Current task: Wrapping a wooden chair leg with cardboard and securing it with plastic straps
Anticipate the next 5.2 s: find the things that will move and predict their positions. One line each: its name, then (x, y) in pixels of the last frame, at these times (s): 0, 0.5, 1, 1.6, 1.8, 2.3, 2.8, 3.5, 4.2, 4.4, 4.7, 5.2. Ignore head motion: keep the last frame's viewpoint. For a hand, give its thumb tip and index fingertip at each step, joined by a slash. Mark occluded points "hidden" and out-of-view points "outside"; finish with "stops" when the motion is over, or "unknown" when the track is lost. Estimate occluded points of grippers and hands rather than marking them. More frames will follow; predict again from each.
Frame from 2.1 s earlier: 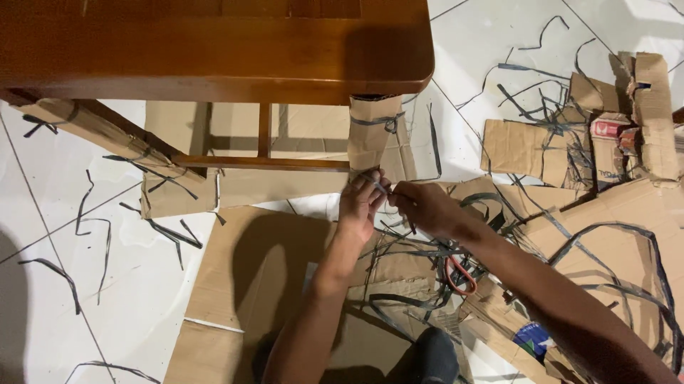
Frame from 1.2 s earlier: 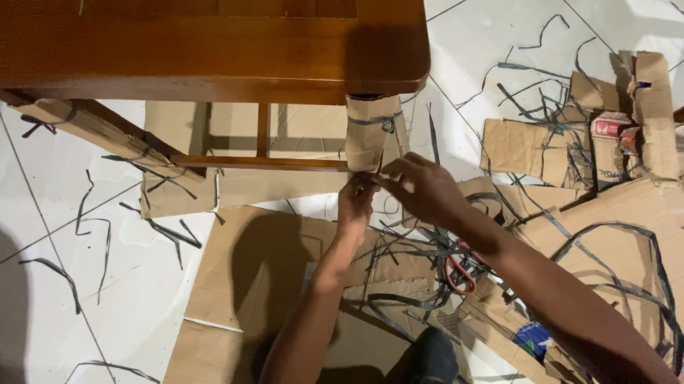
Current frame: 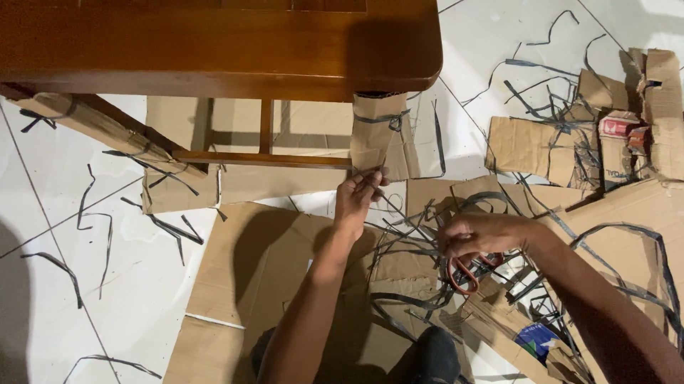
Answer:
thin black plastic strap: (402, 213) (412, 209) (402, 188) (378, 177) (377, 177) (375, 176) (372, 175) (371, 175) (377, 174) (382, 170) (378, 165) (384, 161)
left hand: (381, 174)/(385, 171) (380, 178)/(383, 172) (378, 176)/(383, 175) (374, 178)/(380, 178) (373, 184)/(373, 184) (376, 182)/(380, 188) (354, 173)/(369, 174) (370, 181)/(371, 174) (368, 181)/(369, 189) (365, 180)/(367, 188) (363, 180)/(367, 188) (358, 179)/(365, 184)
right hand: (443, 254)/(445, 260) (479, 243)/(476, 249) (469, 204)/(459, 197) (384, 180)/(382, 173) (388, 178)/(380, 173) (387, 179)/(378, 177) (380, 171)/(377, 172) (376, 178)/(372, 178) (388, 159)/(393, 172) (401, 153)/(407, 167) (399, 124)/(398, 133) (413, 98)/(418, 116)

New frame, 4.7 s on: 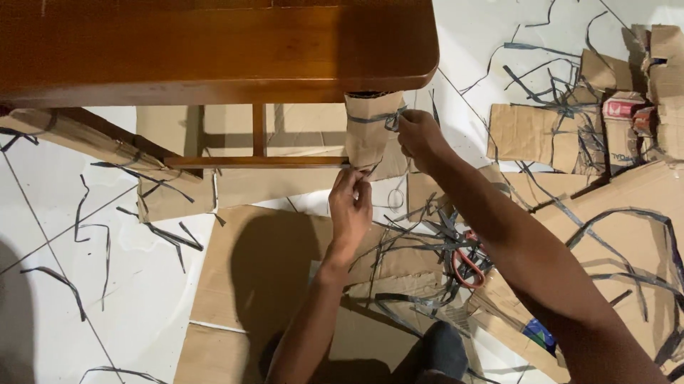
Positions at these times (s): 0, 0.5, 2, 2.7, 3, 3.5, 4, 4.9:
thin black plastic strap: (376, 163) (383, 159) (384, 151) (384, 160) (380, 160) (401, 153) (396, 159) (399, 168)
left hand: (361, 179)/(366, 188) (357, 178)/(364, 183) (376, 164)/(385, 165) (376, 173)/(386, 176) (382, 169)/(387, 174) (407, 171)/(402, 173) (385, 159)/(384, 161) (398, 156)/(394, 158)
right hand: (396, 118)/(396, 128) (410, 91)/(416, 110) (394, 126)/(395, 114) (390, 159)/(387, 158) (384, 161)/(382, 155) (384, 157)/(390, 161) (385, 159)/(383, 160) (391, 160)/(393, 158)

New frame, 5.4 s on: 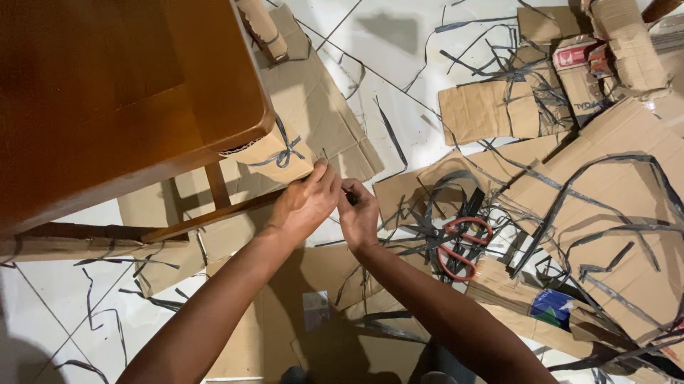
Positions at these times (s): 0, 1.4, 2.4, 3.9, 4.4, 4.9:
thin black plastic strap: (342, 192) (341, 199) (332, 179) (334, 183) (335, 198) (328, 185)
left hand: (329, 181)/(329, 185) (320, 194)/(328, 192) (323, 189)/(317, 200) (321, 183)/(314, 193) (324, 206)/(316, 206) (323, 193)/(328, 188)
right hand: (333, 182)/(334, 184) (330, 184)/(328, 179) (325, 190)/(324, 184) (338, 186)/(339, 184) (347, 225)/(348, 225) (401, 243)/(400, 231)

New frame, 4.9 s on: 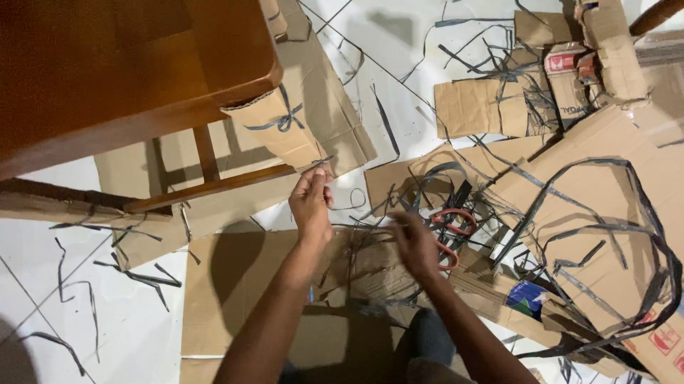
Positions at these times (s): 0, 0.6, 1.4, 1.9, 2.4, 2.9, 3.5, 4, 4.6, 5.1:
red-handled scissors: (447, 233) (441, 222) (433, 248) (372, 211) (365, 205) (361, 199) (383, 213) (450, 214) (440, 220) (449, 225)
wide looped black plastic strap: (444, 177) (444, 177) (438, 200) (384, 164) (376, 154) (372, 153) (387, 152) (433, 152) (450, 152) (445, 154)
left hand: (320, 172)/(325, 168) (326, 184)/(325, 174) (323, 185)/(323, 179) (323, 185)/(325, 182) (322, 184)/(322, 180) (321, 183)/(321, 180) (334, 201)/(336, 199) (367, 220)/(366, 221) (405, 233)/(406, 230) (432, 244)/(435, 223)
right hand: (392, 229)/(392, 217) (431, 244)/(444, 221) (446, 281)/(433, 244) (389, 220)/(373, 198) (379, 209)/(366, 193) (371, 204)/(359, 190) (395, 218)/(383, 205) (450, 227)/(459, 214) (440, 243)/(445, 229) (479, 207)/(482, 200)

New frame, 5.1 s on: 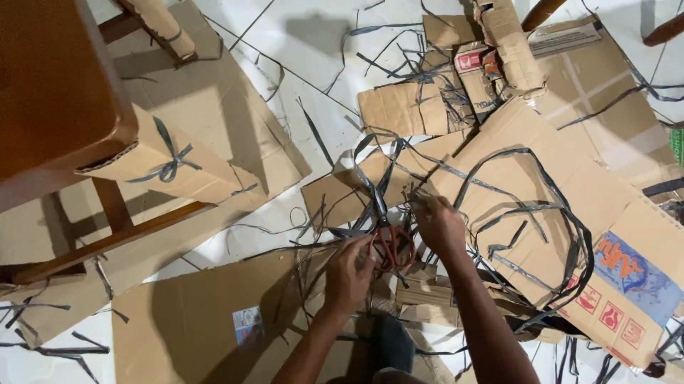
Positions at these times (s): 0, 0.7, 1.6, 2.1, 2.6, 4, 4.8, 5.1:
thin black plastic strap: (415, 196) (419, 180) (310, 215) (315, 236) (301, 237) (239, 207) (248, 213) (262, 215)
left hand: (371, 255)/(371, 233) (383, 281)/(379, 265) (311, 220)/(321, 215) (293, 218)/(297, 208) (264, 226)/(269, 217) (241, 200)/(238, 189) (240, 221)/(244, 219) (261, 215)/(266, 215)
right hand: (413, 208)/(415, 201) (415, 182)/(416, 186) (380, 261)/(375, 270) (400, 235)/(409, 221) (328, 230)/(329, 239) (229, 217)/(245, 187) (256, 214)/(262, 181) (277, 201)/(274, 198)

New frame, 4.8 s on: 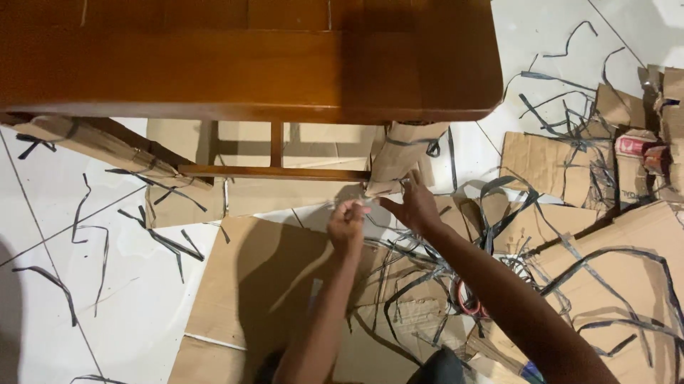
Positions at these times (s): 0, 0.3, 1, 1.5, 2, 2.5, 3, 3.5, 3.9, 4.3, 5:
thin black plastic strap: (369, 198) (383, 206) (389, 207) (384, 205) (388, 207) (385, 202) (389, 207) (384, 219) stops
left hand: (360, 202)/(362, 202) (384, 206)/(384, 207) (395, 214)/(396, 214) (391, 218)/(392, 211) (384, 205)/(383, 204) (380, 206)/(387, 203) (375, 214)/(381, 213) (381, 233)/(383, 221) (385, 220)/(384, 219) (382, 221)/(383, 222) (381, 233)/(380, 225)
right hand: (377, 203)/(394, 175) (404, 200)/(401, 196) (389, 243)/(388, 242) (387, 212)/(387, 208) (404, 222)/(402, 221) (414, 224)/(398, 211) (414, 217)/(402, 216) (411, 230)/(397, 226) (400, 231)/(390, 220) (388, 225)/(387, 224) (389, 221)/(394, 225)

